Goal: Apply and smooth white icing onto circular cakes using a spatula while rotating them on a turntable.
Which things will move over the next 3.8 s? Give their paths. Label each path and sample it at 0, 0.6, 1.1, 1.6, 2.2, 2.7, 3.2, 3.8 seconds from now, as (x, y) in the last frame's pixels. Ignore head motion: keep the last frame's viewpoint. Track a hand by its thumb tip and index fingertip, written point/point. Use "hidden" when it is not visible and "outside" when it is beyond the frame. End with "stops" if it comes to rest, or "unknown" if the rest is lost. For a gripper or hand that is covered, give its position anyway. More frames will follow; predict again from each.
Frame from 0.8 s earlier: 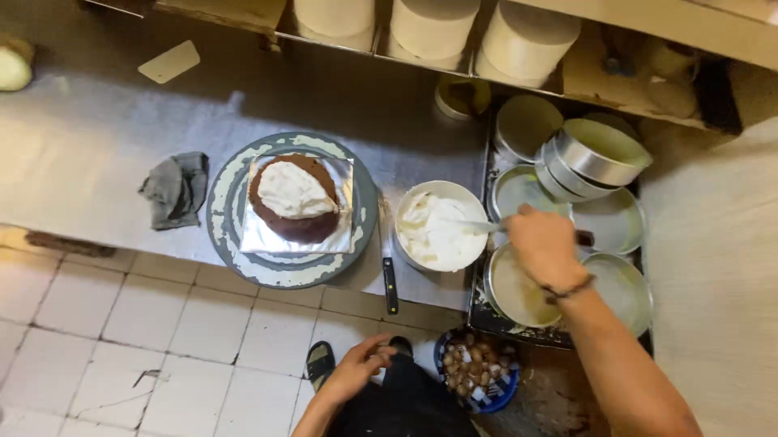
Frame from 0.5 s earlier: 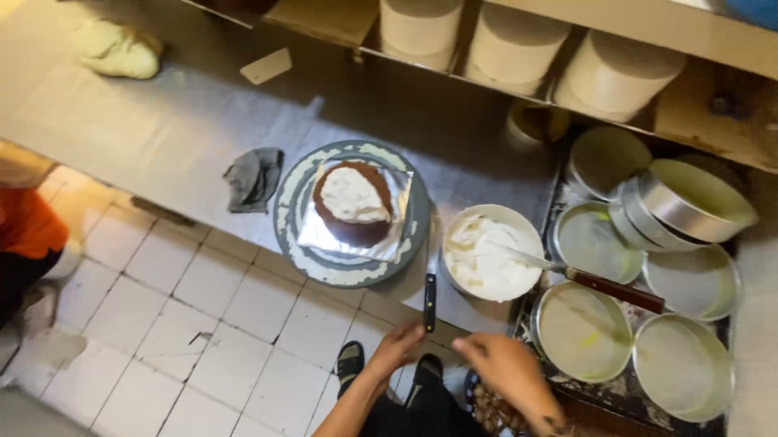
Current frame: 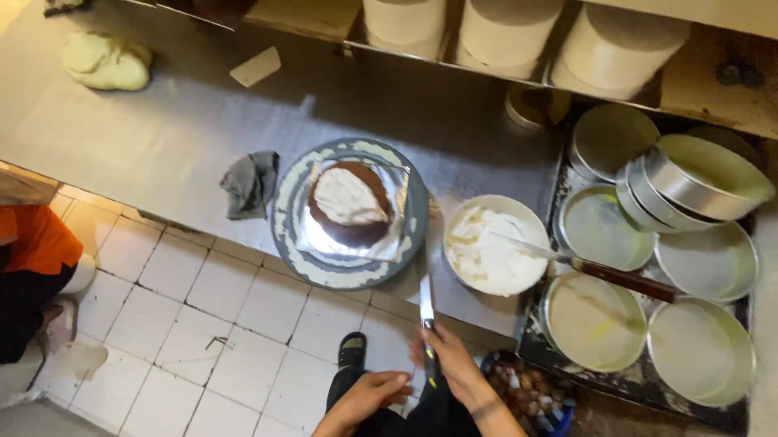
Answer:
black-handled icing spatula: (427, 310) (494, 301) (459, 238) (456, 230) (467, 221) (399, 241) (426, 236) (413, 249)
left hand: (399, 377)/(406, 379) (301, 198)/(302, 182) (330, 168)/(332, 166) (320, 170)/(322, 164) (298, 219)/(307, 208) (304, 249)/(316, 244) (301, 247)/(308, 234) (313, 251)/(315, 240)
right hand: (425, 337)/(416, 336) (439, 330)/(447, 325) (415, 274)/(420, 273) (414, 269)/(419, 267) (468, 290)/(483, 256) (426, 301)/(406, 267) (436, 287)/(438, 252) (437, 299)/(422, 263)

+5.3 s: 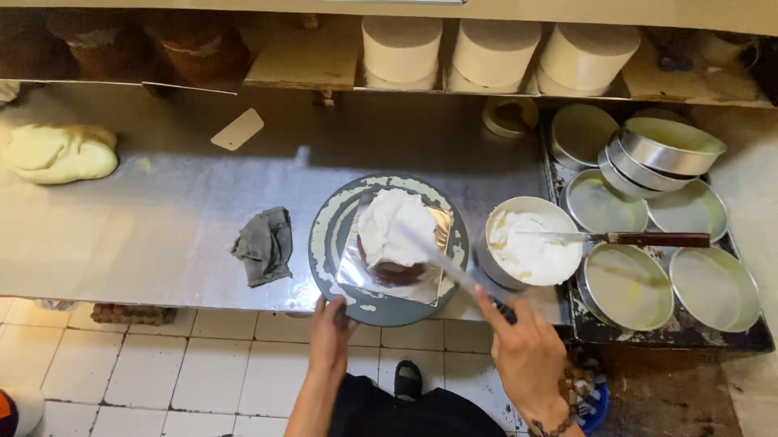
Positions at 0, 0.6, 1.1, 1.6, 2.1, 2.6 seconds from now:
black-handled icing spatula: (456, 272) (444, 283) (446, 279) (448, 275) (447, 270) (447, 264)
left hand: (339, 302)/(341, 288) (359, 323)/(367, 312) (334, 305)/(331, 289) (337, 309)/(336, 298) (343, 308)/(336, 303) (326, 302)/(329, 294)
right hand: (503, 327)/(478, 288) (489, 335)/(467, 301) (496, 325)/(484, 288) (500, 330)/(469, 289) (484, 316)/(471, 281) (494, 319)/(466, 281)

